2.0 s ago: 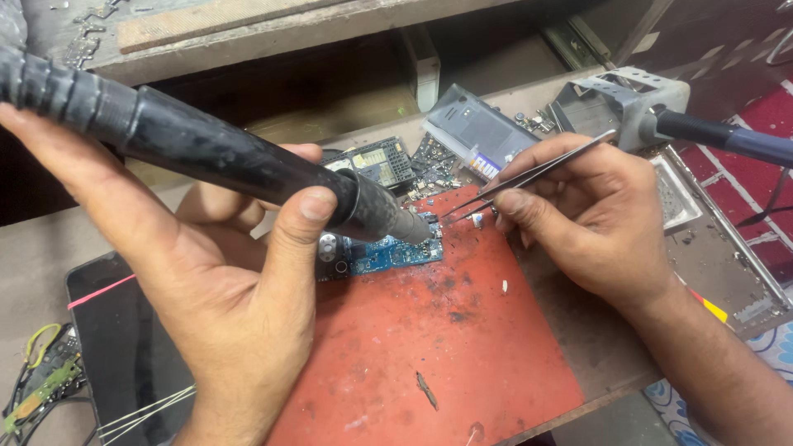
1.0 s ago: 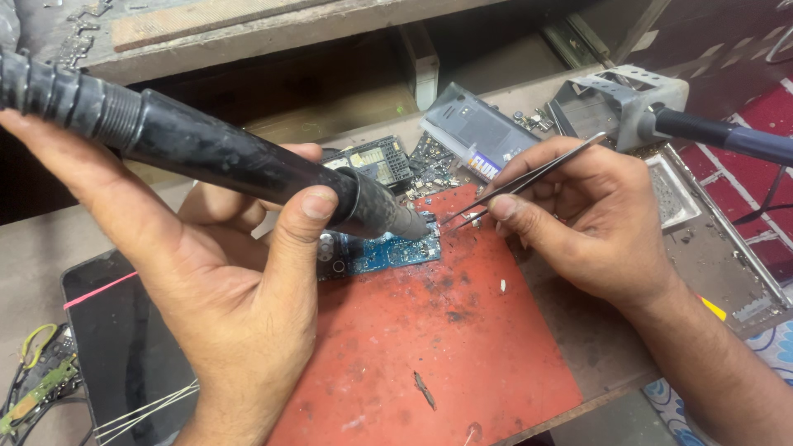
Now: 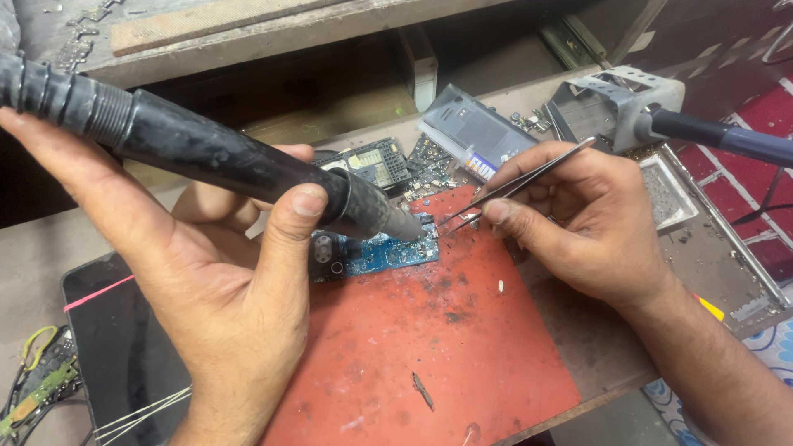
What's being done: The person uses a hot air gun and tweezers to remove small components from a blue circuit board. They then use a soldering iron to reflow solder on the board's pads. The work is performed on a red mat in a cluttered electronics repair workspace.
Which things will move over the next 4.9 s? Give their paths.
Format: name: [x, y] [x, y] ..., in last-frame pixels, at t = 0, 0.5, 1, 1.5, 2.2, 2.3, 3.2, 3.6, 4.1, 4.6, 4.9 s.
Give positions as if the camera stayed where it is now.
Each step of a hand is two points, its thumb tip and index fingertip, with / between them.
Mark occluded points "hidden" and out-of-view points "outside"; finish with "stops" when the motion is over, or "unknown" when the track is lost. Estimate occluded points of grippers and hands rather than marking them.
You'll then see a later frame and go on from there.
left hand: [307, 186]/[21, 128] [315, 191]/[39, 128] [311, 187]/[23, 138] [312, 188]/[33, 134] [310, 179]/[17, 121] [311, 182]/[19, 125] [309, 188]/[28, 140] [307, 189]/[20, 139] [304, 180]/outside [300, 184]/[14, 130] [302, 191]/[26, 136]

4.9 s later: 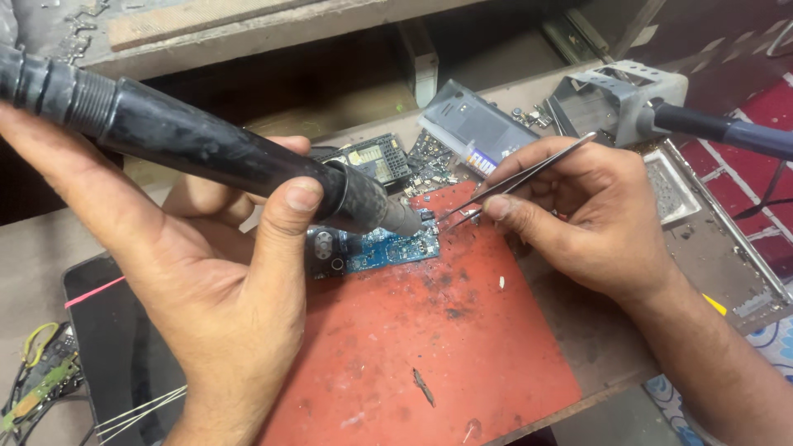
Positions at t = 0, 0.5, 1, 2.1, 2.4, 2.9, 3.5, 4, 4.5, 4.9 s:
black hot air gun: [216, 150] [211, 153] [216, 151] [208, 154] [225, 161] [210, 159] [220, 157] [224, 152] [204, 138] [221, 136]
metal tweezers: [518, 178] [515, 182] [517, 183] [513, 185] [510, 188] [510, 186] [502, 187] [509, 175] [514, 171] [510, 168]
left hand: [299, 187]/[24, 133] [298, 167]/outside [301, 166]/outside [295, 181]/outside [302, 185]/[16, 113] [292, 186]/[3, 121] [295, 188]/[18, 122] [302, 178]/[11, 96] [291, 173]/outside [303, 174]/outside
right hand: [498, 206]/[495, 179] [497, 207]/[493, 181] [500, 209]/[495, 182] [495, 211]/[491, 188] [492, 215]/[491, 188] [493, 211]/[492, 184] [486, 215]/[485, 189] [492, 198]/[493, 178] [498, 193]/[497, 171] [493, 190]/[494, 170]

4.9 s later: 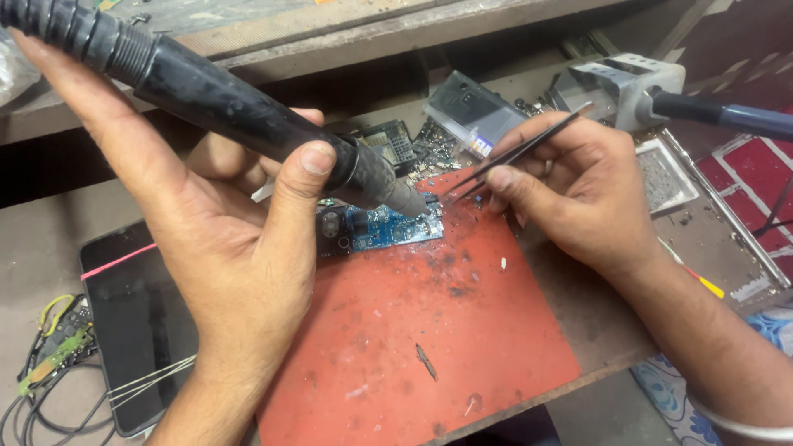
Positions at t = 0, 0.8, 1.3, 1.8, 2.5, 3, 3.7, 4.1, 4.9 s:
black hot air gun: [242, 114] [250, 112] [244, 116] [242, 114] [242, 111] [242, 112] [234, 105] [228, 104] [242, 110]
left hand: [316, 150]/[44, 72] [320, 154]/[65, 74] [321, 145]/[56, 76] [319, 145]/[53, 77] [315, 141]/[49, 70] [313, 145]/[53, 80] [303, 156]/[50, 87] [301, 142]/[36, 78] [310, 156]/[47, 83]

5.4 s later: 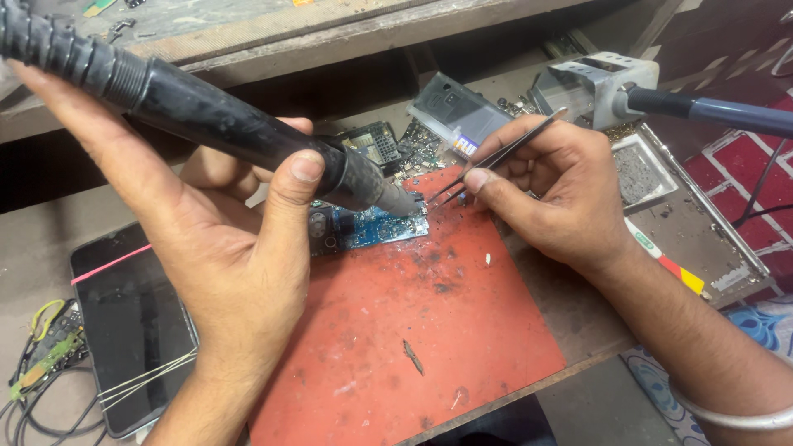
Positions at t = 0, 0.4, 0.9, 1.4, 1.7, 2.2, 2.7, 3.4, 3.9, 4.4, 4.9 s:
black hot air gun: [232, 125] [233, 127] [230, 125] [232, 124] [231, 125] [231, 125] [223, 125] [215, 120] stops
metal tweezers: [497, 156] [493, 157] [494, 158] [494, 157] [494, 158] [496, 158] [516, 138] [526, 135] [504, 163] [496, 168] [489, 170]
left hand: [302, 160]/[40, 104] [304, 161]/[47, 104] [298, 166]/[40, 100] [298, 166]/[39, 105] [295, 169]/[39, 108] [298, 166]/[44, 109] [293, 168]/[27, 105] [288, 163]/[22, 102] [272, 181]/[35, 125] [268, 185]/[37, 122] [272, 169]/[29, 108]
right hand: [476, 178]/[476, 159] [476, 180]/[476, 162] [475, 182]/[475, 163] [476, 182]/[478, 161] [476, 183]/[476, 163] [477, 180]/[478, 161] [494, 153]/[499, 137] [501, 148]/[504, 133] [484, 184]/[483, 168] [475, 194]/[472, 171] [472, 198]/[468, 173]

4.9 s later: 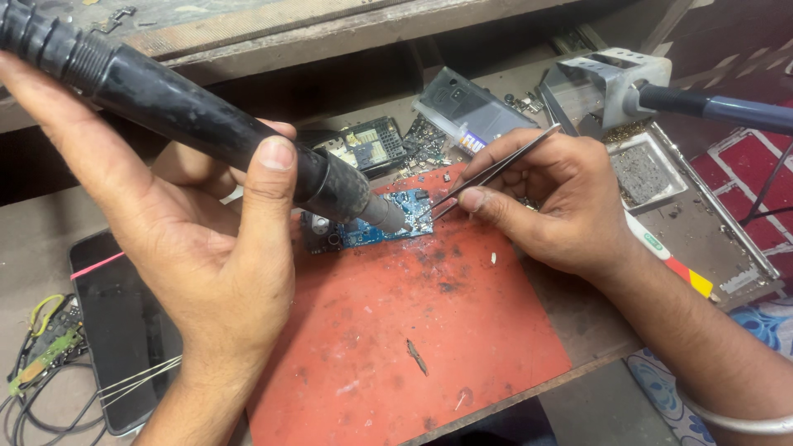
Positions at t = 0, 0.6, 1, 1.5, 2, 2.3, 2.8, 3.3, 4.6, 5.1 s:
black hot air gun: [208, 119] [208, 119] [209, 119] [206, 119] [198, 120] [200, 122] [205, 120] [214, 123] [224, 122] [225, 121]
metal tweezers: [492, 170] [491, 171] [490, 173] [489, 172] [511, 146] [516, 141] [509, 143] [519, 149] [499, 171] [501, 168]
left hand: [270, 169]/[19, 105] [270, 183]/[34, 122] [269, 189]/[36, 126] [265, 190]/[39, 129] [262, 184]/[32, 127] [252, 177]/[12, 125] [266, 175]/[22, 118] [280, 173]/[31, 115] [287, 174]/[39, 107] [286, 177]/[29, 105]
right hand: [475, 198]/[470, 173] [472, 197]/[470, 174] [471, 197]/[470, 178] [472, 197]/[470, 179] [489, 161]/[492, 146] [491, 158]/[494, 143] [486, 162]/[490, 141] [492, 172]/[494, 153] [480, 197]/[480, 175] [483, 194]/[481, 172]

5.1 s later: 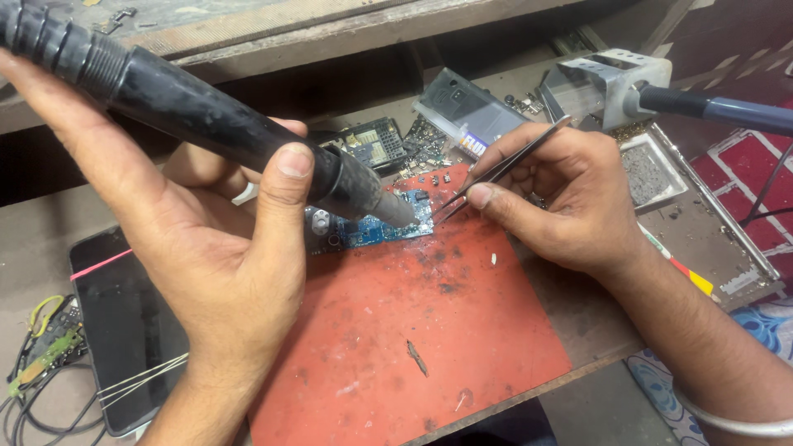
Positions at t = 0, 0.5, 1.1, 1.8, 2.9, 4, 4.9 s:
left hand: [283, 177]/[20, 104] [288, 166]/[26, 100] [286, 174]/[33, 105] [291, 173]/[36, 108] [295, 175]/[39, 102] [286, 181]/[38, 112] [290, 174]/[29, 103]

